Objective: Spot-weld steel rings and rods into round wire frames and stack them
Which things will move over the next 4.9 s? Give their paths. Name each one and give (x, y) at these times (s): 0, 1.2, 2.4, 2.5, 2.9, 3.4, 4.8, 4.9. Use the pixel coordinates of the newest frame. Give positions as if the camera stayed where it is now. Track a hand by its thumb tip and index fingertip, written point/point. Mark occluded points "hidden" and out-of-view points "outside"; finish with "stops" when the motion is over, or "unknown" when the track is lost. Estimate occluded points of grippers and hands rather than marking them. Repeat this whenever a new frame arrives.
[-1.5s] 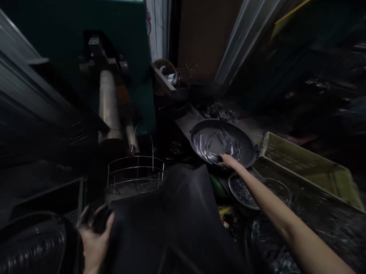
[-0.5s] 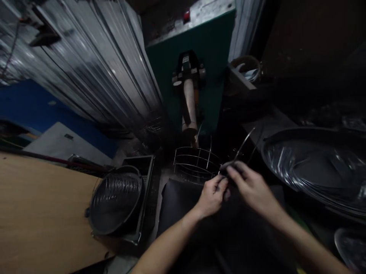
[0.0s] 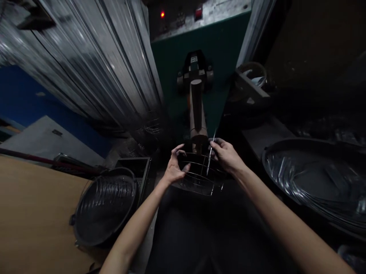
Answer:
round wire basket frame: (198, 174) (192, 170) (217, 208) (225, 227) (213, 252) (216, 244) (217, 252) (219, 252)
curved steel wire: (211, 152) (202, 157) (227, 149) (228, 158) (210, 180) (216, 175) (222, 192) (228, 193)
left hand: (188, 167)/(181, 145) (182, 164)/(170, 145) (242, 273)/outside (237, 273)/(250, 259) (203, 213)/(210, 194) (222, 206)/(226, 193) (209, 194)/(214, 200) (217, 197)/(223, 205)
right hand: (208, 140)/(209, 140) (197, 138)/(203, 143) (246, 180)/(250, 180) (248, 184)/(247, 183) (221, 183)/(214, 179) (221, 181)/(219, 180) (211, 176)/(211, 161) (215, 174)/(217, 160)

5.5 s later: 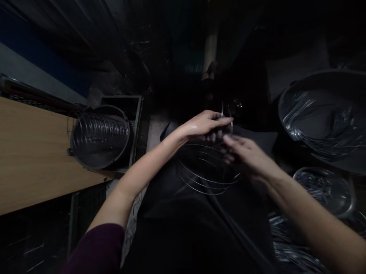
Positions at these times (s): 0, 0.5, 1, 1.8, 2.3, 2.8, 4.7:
round wire basket frame: (209, 164) (211, 167) (217, 138) (210, 99) (208, 90) (204, 91) (209, 96)
curved steel wire: (230, 126) (228, 130) (237, 92) (233, 59) (224, 68) (220, 72) (237, 62)
left hand: (239, 115)/(229, 128) (194, 181)/(205, 166) (201, 142)/(207, 122) (199, 108)/(194, 78) (200, 99)/(195, 61) (197, 96)/(194, 56) (192, 105)/(189, 62)
right hand: (226, 135)/(223, 139) (217, 151)/(218, 150) (229, 101)/(226, 103) (223, 50)/(230, 61) (221, 42)/(234, 53) (214, 50)/(228, 53) (246, 2)/(257, 19)

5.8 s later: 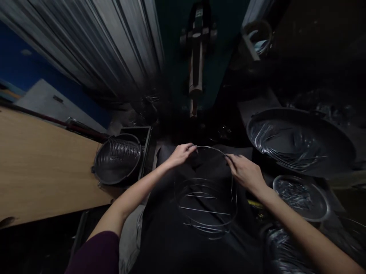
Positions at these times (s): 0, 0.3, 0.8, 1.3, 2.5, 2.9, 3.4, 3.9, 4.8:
round wire basket frame: (207, 204) (204, 201) (203, 191) (197, 178) (196, 173) (193, 171) (192, 170) (193, 167) (152, 144)
curved steel wire: (210, 148) (202, 144) (201, 138) (194, 116) (196, 114) (196, 113) (194, 114) (196, 114) (169, 98)
left hand: (197, 146)/(196, 150) (191, 148)/(194, 142) (196, 139)/(198, 138) (187, 118)/(188, 120) (186, 115)/(187, 119) (185, 114)/(186, 119) (182, 115)/(183, 118) (183, 115)/(185, 117) (127, 142)/(129, 148)
right hand: (227, 155)/(224, 153) (218, 151)/(211, 144) (216, 146)/(207, 137) (206, 122)/(202, 117) (205, 118)/(205, 118) (204, 115)/(205, 119) (206, 117)/(207, 124) (211, 123)/(209, 128) (197, 142)/(195, 140)

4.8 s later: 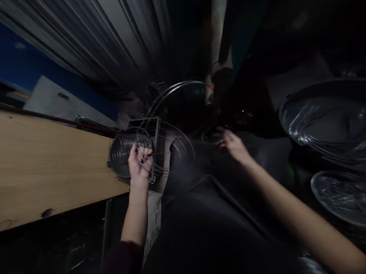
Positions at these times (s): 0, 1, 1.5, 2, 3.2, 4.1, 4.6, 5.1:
round wire basket frame: (165, 145) (191, 143) (201, 137) (208, 131) (187, 124) (186, 126) (188, 124) (184, 129)
curved steel wire: (180, 86) (237, 116) (228, 118) (238, 117) (211, 112) (210, 113) (209, 111) (207, 120)
left hand: (136, 144)/(140, 152) (167, 138)/(175, 144) (180, 133)/(184, 135) (188, 120)/(191, 123) (172, 124)/(177, 125) (171, 119)/(177, 122) (170, 117)/(176, 118) (172, 126)/(177, 127)
right hand: (216, 138)/(213, 134) (197, 170)/(197, 158) (300, 171)/(290, 168) (349, 181)/(327, 178) (215, 111)/(220, 113) (213, 107)/(218, 107) (224, 117)/(228, 118) (199, 134)/(201, 140)

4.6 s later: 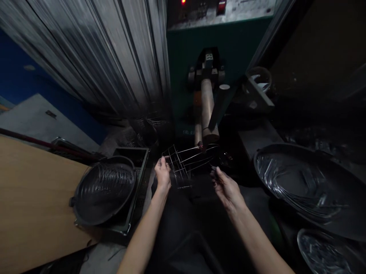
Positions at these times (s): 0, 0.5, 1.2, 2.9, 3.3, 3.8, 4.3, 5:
round wire basket frame: (180, 166) (175, 171) (190, 182) (180, 172) (176, 170) (177, 167) (177, 167) (181, 170)
curved steel wire: (200, 157) (198, 165) (212, 160) (205, 167) (202, 164) (203, 160) (200, 160) (205, 161)
short steel rod: hidden hidden hidden hidden (223, 172) (208, 160) stops
left hand: (164, 156)/(168, 158) (164, 166)/(169, 167) (166, 170)/(173, 175) (165, 166)/(169, 169) (162, 164)/(166, 167) (162, 160)/(166, 163) (162, 157)/(167, 162) (164, 155)/(167, 160)
right hand: (214, 167)/(217, 168) (192, 185)/(194, 190) (202, 204)/(200, 203) (332, 268)/outside (231, 178)/(230, 178) (210, 161)/(210, 162) (206, 159)/(209, 160) (212, 158)/(211, 161)

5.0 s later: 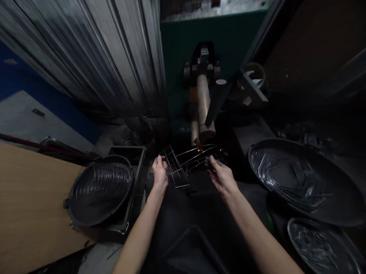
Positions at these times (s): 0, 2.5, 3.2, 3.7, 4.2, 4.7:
round wire basket frame: hidden (153, 175) (202, 193) (212, 192) (207, 197) (206, 192)
curved steel wire: hidden hidden (277, 180) (321, 170) (271, 172) (215, 163)
left hand: (160, 153)/(164, 157) (114, 174)/(125, 179) (192, 190)/(192, 174) (202, 183)/(201, 169) (239, 206)/(243, 213) (200, 201)/(191, 172)
right hand: (208, 154)/(208, 157) (195, 190)/(201, 166) (279, 185)/(281, 183) (327, 161)/(316, 162) (266, 140)/(278, 146) (210, 159)/(212, 156)

